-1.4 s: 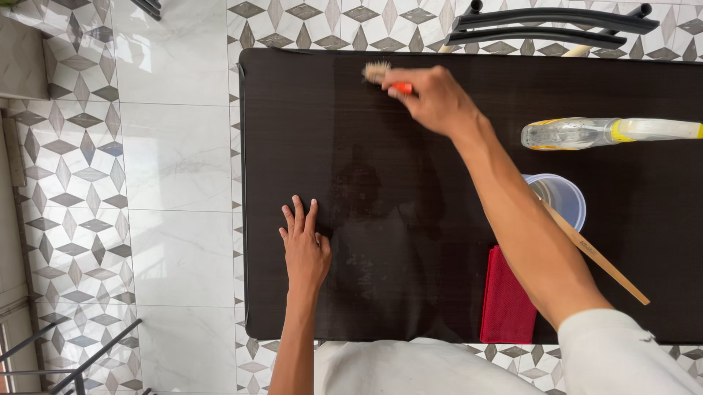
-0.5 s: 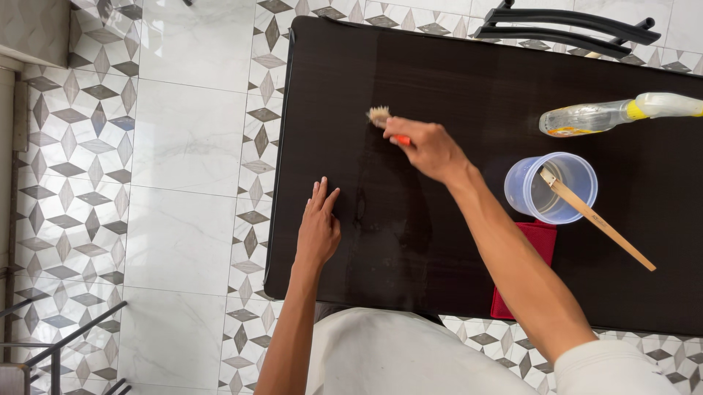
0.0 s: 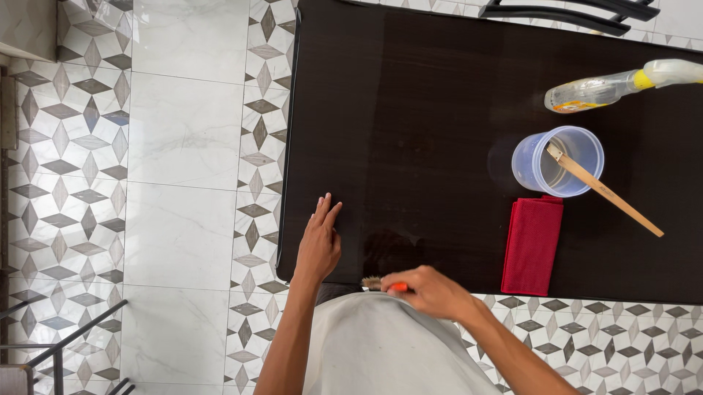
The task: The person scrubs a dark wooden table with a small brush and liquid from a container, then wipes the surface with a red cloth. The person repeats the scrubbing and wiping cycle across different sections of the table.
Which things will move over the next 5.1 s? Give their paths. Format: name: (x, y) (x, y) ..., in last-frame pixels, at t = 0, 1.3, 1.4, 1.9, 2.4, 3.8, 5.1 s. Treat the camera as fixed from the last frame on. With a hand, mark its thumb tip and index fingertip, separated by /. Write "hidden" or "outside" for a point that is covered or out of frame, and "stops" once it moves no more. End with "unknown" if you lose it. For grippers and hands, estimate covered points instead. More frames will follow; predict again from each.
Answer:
small brush with orange handle: (391, 286) (420, 186) (425, 167) (431, 302) (461, 196) (434, 239) (608, 205)
left hand: (332, 232)/(338, 203) (337, 288)/(334, 257) (338, 290)/(336, 260) (339, 290)/(336, 261) (336, 292)/(336, 263) (347, 216)/(336, 192) (409, 264)/(411, 236)
right hand: (389, 294)/(381, 289) (414, 180)/(408, 174) (417, 167)/(411, 161) (423, 296)/(416, 289) (448, 189)/(443, 181) (428, 249)/(422, 242) (516, 239)/(544, 229)

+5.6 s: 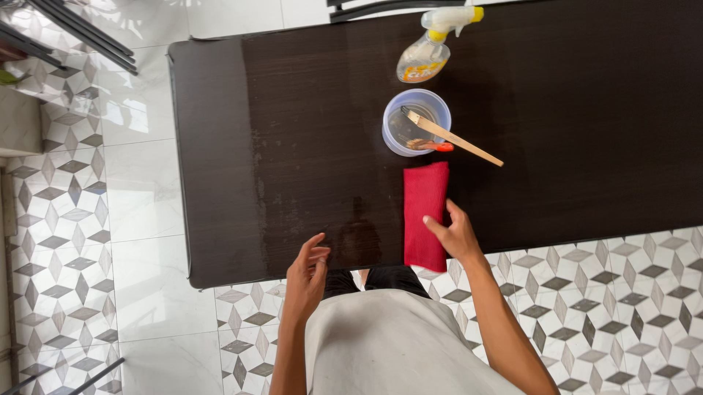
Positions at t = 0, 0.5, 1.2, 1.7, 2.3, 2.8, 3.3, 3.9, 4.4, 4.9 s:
folded red cloth: (425, 216) (330, 219) (341, 235) (346, 236) (330, 241) (326, 244) (323, 221) (313, 103) (312, 46) (306, 75)
left hand: (321, 256)/(322, 235) (321, 210)/(317, 201) (332, 239)/(329, 210) (311, 240)/(297, 219) (292, 248)/(283, 231) (331, 250)/(326, 225) (326, 227)/(326, 200) (317, 111)/(317, 81) (316, 51)/(317, 24) (313, 81)/(311, 51)
right hand: (425, 217)/(428, 205) (352, 249)/(344, 233) (365, 243)/(366, 212) (382, 235)/(398, 218) (368, 239)/(374, 229) (341, 257)/(338, 229) (334, 233)/(335, 204) (323, 116)/(326, 89) (323, 55)/(325, 26) (317, 86)/(319, 56)

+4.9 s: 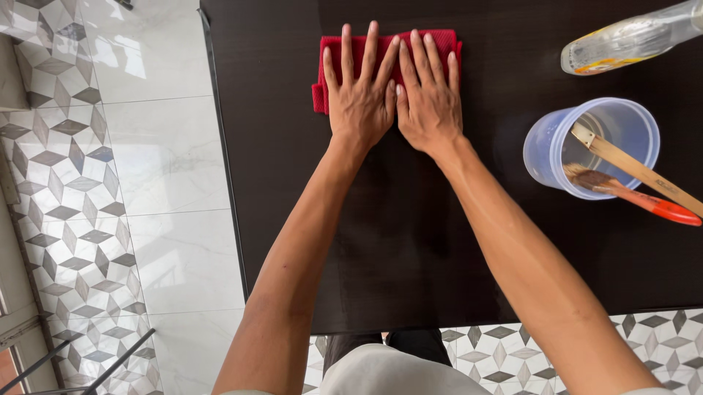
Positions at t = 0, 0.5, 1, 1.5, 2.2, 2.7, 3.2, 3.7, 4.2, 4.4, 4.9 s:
folded red cloth: (389, 72) (391, 275) (401, 318) (390, 207) (385, 49) (384, 121) (389, 289) (393, 287) (386, 126) (385, 79) (385, 70)
left hand: (395, 80)/(398, 35) (396, 286)/(393, 251) (402, 318)/(395, 282) (392, 202)/(387, 165) (384, 35)/outside (386, 117)/(382, 78) (389, 289)/(383, 253) (395, 285)/(392, 249) (386, 119)/(385, 80) (385, 73)/(386, 32) (387, 62)/(384, 21)
right hand: (399, 87)/(406, 41) (402, 286)/(405, 249) (408, 313)/(414, 279) (398, 203)/(405, 166) (391, 39)/outside (391, 120)/(401, 79) (396, 285)/(402, 248) (401, 281)/(409, 245) (391, 121)/(402, 83) (392, 75)/(401, 35) (392, 66)/(402, 24)

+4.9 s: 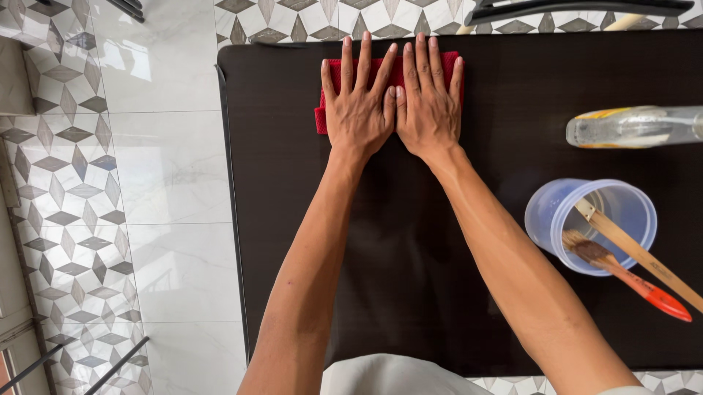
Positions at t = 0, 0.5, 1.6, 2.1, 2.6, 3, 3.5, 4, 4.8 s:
folded red cloth: (391, 93) (387, 262) (414, 172) (424, 82) (425, 199) (428, 346) (432, 337) (435, 157) (438, 169)
left hand: (393, 86)/(392, 44) (389, 260)/(385, 224) (419, 165)/(422, 126) (429, 72)/(434, 29) (429, 194)/(430, 158) (430, 346)/(430, 311) (435, 331)/(438, 298) (438, 147)/(444, 110) (443, 163)/(448, 126)
right hand: (399, 89)/(411, 47) (394, 257)/(404, 219) (423, 166)/(436, 127) (435, 74)/(449, 29) (433, 194)/(448, 154) (434, 340)/(446, 303) (439, 326)/(450, 291) (443, 150)/(457, 110) (446, 164)/(462, 122)

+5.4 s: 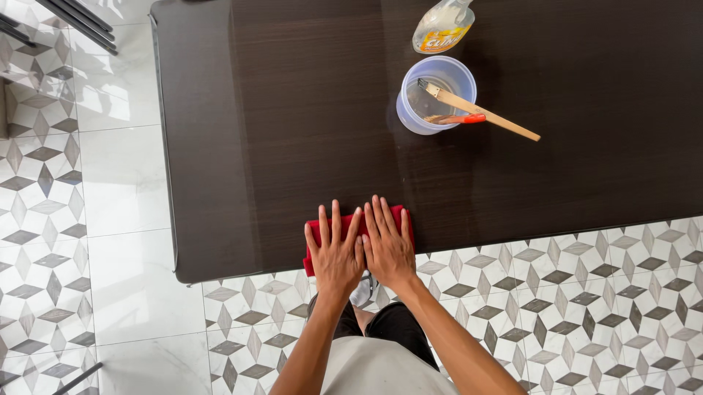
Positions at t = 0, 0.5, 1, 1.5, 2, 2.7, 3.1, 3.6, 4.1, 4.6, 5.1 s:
folded red cloth: (358, 240) (359, 235) (345, 123) (347, 47) (344, 96) (332, 264) (325, 249) (312, 136) (308, 59) (306, 99) (313, 234)
left hand: (359, 237)/(356, 209) (359, 227)/(357, 199) (347, 111)/(346, 85) (347, 35)/(348, 6) (346, 89)/(345, 61) (330, 261)/(327, 232) (323, 240)/(321, 211) (311, 127)/(309, 98) (305, 48)/(306, 20) (307, 91)/(305, 63) (314, 229)/(313, 200)
right hand: (364, 236)/(369, 204) (364, 225)/(368, 195) (352, 115)/(358, 85) (353, 38)/(359, 7) (352, 93)/(358, 62) (338, 259)/(341, 227) (330, 241)/(335, 209) (317, 129)/(325, 100) (312, 50)/(318, 20) (313, 93)/(318, 62) (321, 227)/(327, 195)

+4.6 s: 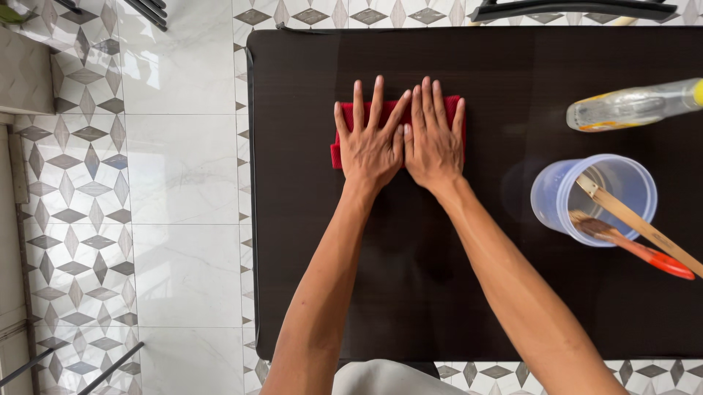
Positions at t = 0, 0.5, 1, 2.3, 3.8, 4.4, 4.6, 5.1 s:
folded red cloth: (399, 133) (390, 288) (390, 302) (395, 93) (399, 345) (457, 326) (512, 322) (544, 297)
left hand: (404, 125)/(407, 90) (394, 296)/(398, 263) (393, 307)/(398, 275) (398, 79)/(406, 43) (388, 362)/(386, 323) (436, 311)/(451, 298) (499, 291)/(514, 284) (464, 287)/(492, 269)
right hand: (408, 126)/(419, 88) (399, 289)/(410, 253) (397, 302)/(409, 267) (402, 83)/(419, 45) (412, 356)/(414, 333) (477, 355)/(482, 340) (527, 343)/(536, 331) (523, 340)/(527, 330)

